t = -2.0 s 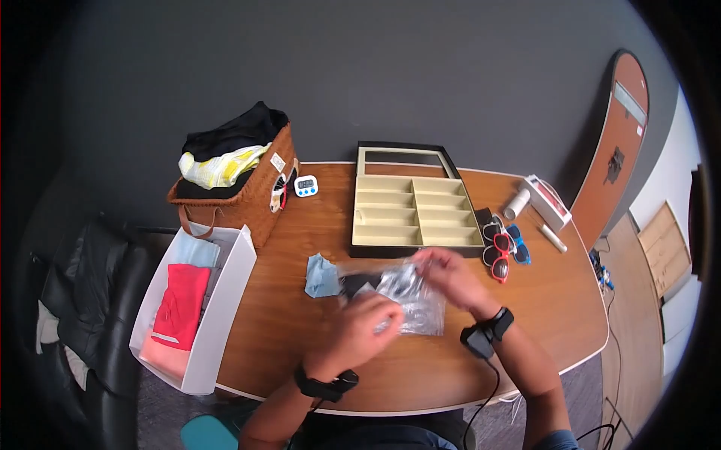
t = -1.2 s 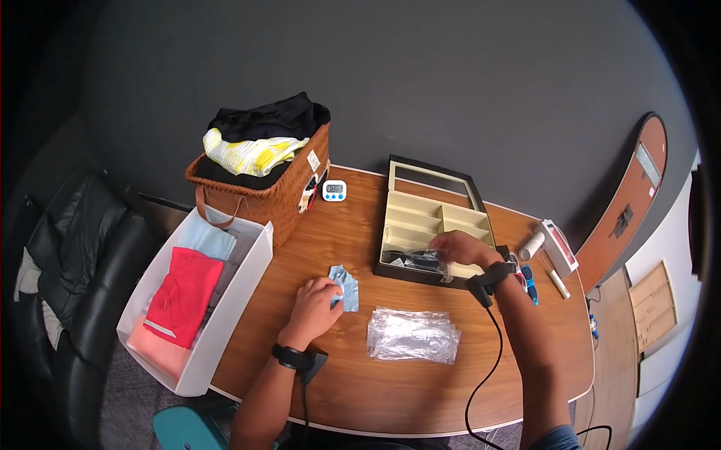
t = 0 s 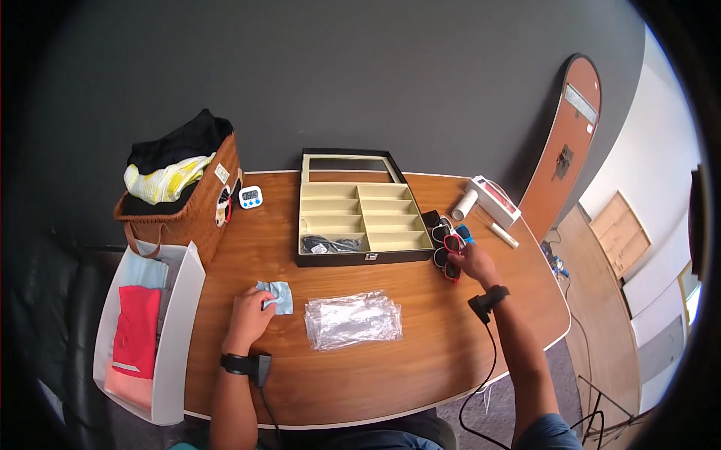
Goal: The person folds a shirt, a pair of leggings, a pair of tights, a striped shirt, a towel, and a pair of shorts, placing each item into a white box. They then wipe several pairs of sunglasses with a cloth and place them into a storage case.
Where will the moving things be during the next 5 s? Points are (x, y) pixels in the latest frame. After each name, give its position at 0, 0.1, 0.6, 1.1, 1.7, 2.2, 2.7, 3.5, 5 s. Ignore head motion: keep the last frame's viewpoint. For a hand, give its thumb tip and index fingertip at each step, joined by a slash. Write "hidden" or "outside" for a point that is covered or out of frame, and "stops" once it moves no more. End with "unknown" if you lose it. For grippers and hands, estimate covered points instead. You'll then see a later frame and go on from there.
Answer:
light blue cleaning cloth: (276, 297) (277, 297) (302, 294) (393, 314) (359, 322) (346, 330) (373, 326) (393, 341) (274, 296)
red sunglasses: (453, 255) (454, 252) (431, 284) (397, 317) (418, 333) (379, 313) (397, 325) (392, 319) (432, 279)
left hand: (274, 306)/(271, 301) (273, 305)/(271, 300) (300, 293)/(298, 286) (398, 343)/(404, 330) (376, 319)/(378, 309) (359, 314)/(362, 306) (382, 317)/(380, 306) (395, 347)/(402, 339) (396, 310)/(385, 315)
right hand: (452, 256)/(462, 256) (451, 262)/(458, 265) (434, 288)/(433, 293) (405, 305)/(386, 314) (411, 338)/(396, 319) (395, 314)/(392, 318) (394, 322)/(381, 342) (404, 304)/(376, 328) (430, 303)/(427, 293)

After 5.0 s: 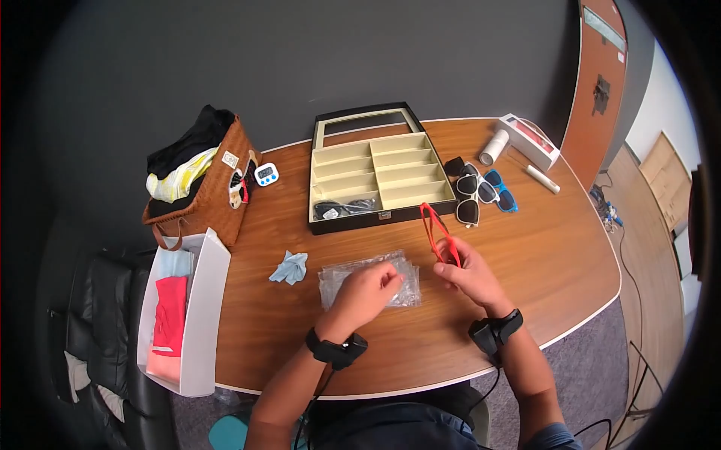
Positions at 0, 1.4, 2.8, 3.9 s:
red sunglasses: (440, 237) (435, 286) (394, 236) (412, 199)
clear plastic sleeve: (366, 281) (369, 287) (394, 236) (414, 197)
left hand: (401, 275)/(392, 281) (404, 291)/(399, 293) (401, 307)/(400, 301) (293, 276)/(288, 267)
right hand: (437, 266)/(437, 254) (451, 294)/(444, 270) (422, 227)/(414, 226) (473, 197)/(484, 195)

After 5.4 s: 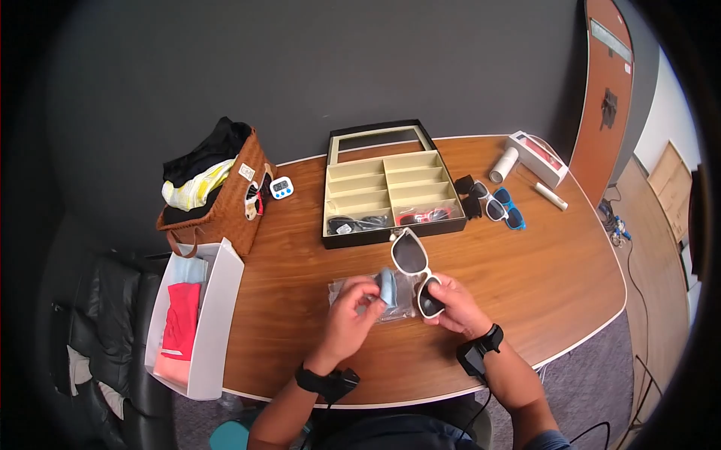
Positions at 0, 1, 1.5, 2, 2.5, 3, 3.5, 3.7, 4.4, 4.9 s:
light blue cleaning cloth: (386, 288) (405, 311) (416, 293) (384, 307) (319, 272) stops
cream-framed sunglasses: (420, 276) (413, 300) (412, 302) (420, 286) (412, 299) (411, 304) (457, 263) (452, 263) (441, 299) (439, 304)
left hand: (385, 303)/(385, 294) (398, 308)/(399, 300) (402, 304)/(405, 297) (364, 315)/(365, 310) (395, 314)/(388, 315) (392, 294)/(388, 307) (425, 294)/(409, 297) (432, 299)/(414, 302) (403, 298)/(398, 303) (408, 308)/(400, 309)
right hand: (429, 282)/(420, 293) (412, 296)/(395, 314) (408, 299)/(394, 319) (417, 283)/(395, 298) (409, 293)/(390, 317) (409, 299)/(392, 322) (447, 282)/(448, 276) (444, 294)/(449, 265) (453, 320)/(445, 288) (457, 322)/(450, 293)

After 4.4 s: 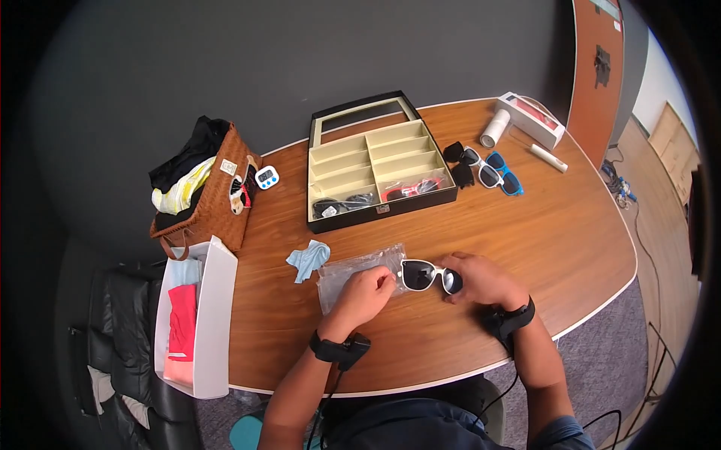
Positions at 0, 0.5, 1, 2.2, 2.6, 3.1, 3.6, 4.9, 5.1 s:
light blue cleaning cloth: (309, 259) (309, 259) (309, 259) (309, 259) (313, 255) (313, 260) (305, 259) (319, 251) (337, 242)
cream-framed sunglasses: (434, 278) (429, 283) (413, 289) (366, 279) (336, 171) (335, 188) (340, 186) stops
black sunglasses: (458, 164) (458, 164) (458, 164) (458, 164) (458, 164) (458, 164) (458, 164) (362, 267) (365, 275)
clear plastic sleeve: (359, 282) (360, 283) (367, 286) (359, 280) (335, 172) (334, 189) (344, 185) stops
left hand: (393, 280)/(389, 284) (398, 290)/(391, 291) (407, 291)/(400, 293) (404, 310)/(397, 310) (299, 269)/(301, 259) (294, 268)/(297, 262) (295, 270)/(294, 258) (312, 260)/(309, 252) (338, 267)/(337, 258)
right hand: (448, 299)/(437, 265) (453, 301)/(443, 271) (427, 307)/(424, 267) (388, 269)/(377, 263) (343, 166)/(339, 163) (336, 187)/(331, 183) (366, 182)/(364, 177) (380, 284)/(374, 276) (381, 283)/(371, 277)

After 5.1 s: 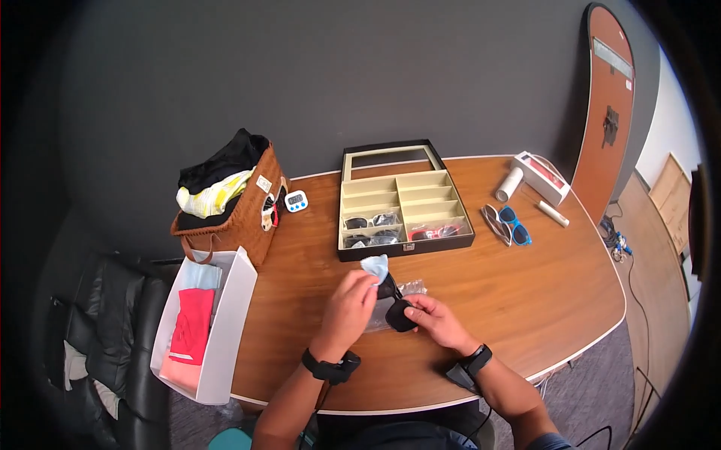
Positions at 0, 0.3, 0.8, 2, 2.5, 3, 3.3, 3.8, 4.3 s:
light blue cleaning cloth: (375, 269) (423, 308) (389, 285) (412, 295) (416, 294) (417, 326) (325, 263) (315, 274) (315, 274)
black sunglasses: (394, 301) (399, 291) (415, 300) (427, 312) (423, 319) (427, 305) (429, 302) (418, 319) (416, 326)
left hand: (376, 291)/(377, 282) (421, 327)/(425, 321) (379, 294)/(377, 281) (401, 298)/(400, 291) (412, 315)/(416, 303) (398, 337)/(403, 334) (356, 311)/(351, 295) (380, 295)/(385, 301) (396, 310)/(405, 317)
right hand: (408, 309)/(398, 304) (423, 295)/(409, 296) (425, 301)/(421, 303) (414, 330)/(406, 330) (416, 329)/(403, 339) (425, 293)/(410, 314) (430, 289)/(416, 311) (423, 305)/(405, 331) (421, 314)/(400, 339)

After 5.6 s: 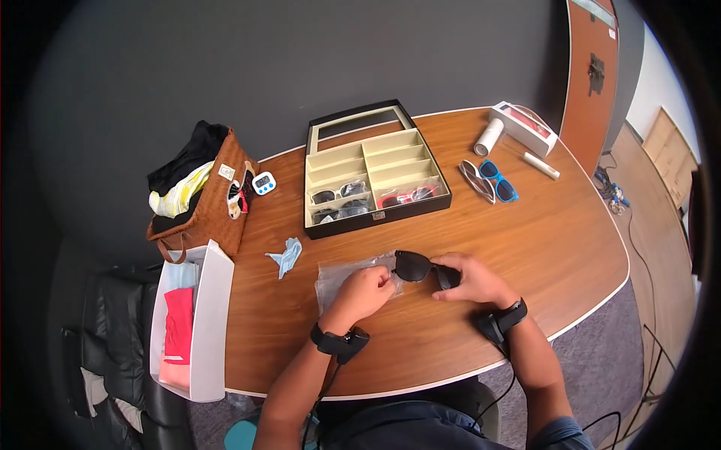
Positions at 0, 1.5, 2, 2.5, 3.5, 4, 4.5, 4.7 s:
black sunglasses: (428, 270) (426, 273) (428, 268) (423, 282) (429, 280) (428, 288) (412, 274) (406, 277)
clear plastic sleeve: (357, 281) (371, 277) (375, 277) (376, 274) (376, 276) (385, 276) (394, 277) (389, 279)
left hand: (392, 280)/(383, 284) (384, 276)/(378, 281) (387, 275)/(380, 283) (390, 274)/(383, 281) (395, 282)/(388, 287) (405, 286)/(398, 288) (401, 276)/(398, 281) (398, 273)/(397, 280)
right hand: (436, 295)/(433, 262) (438, 295)/(437, 264) (439, 291)/(440, 262) (444, 297)/(435, 270) (448, 299)/(442, 270) (447, 308)/(437, 278) (436, 287)/(438, 251) (432, 299)/(428, 268)

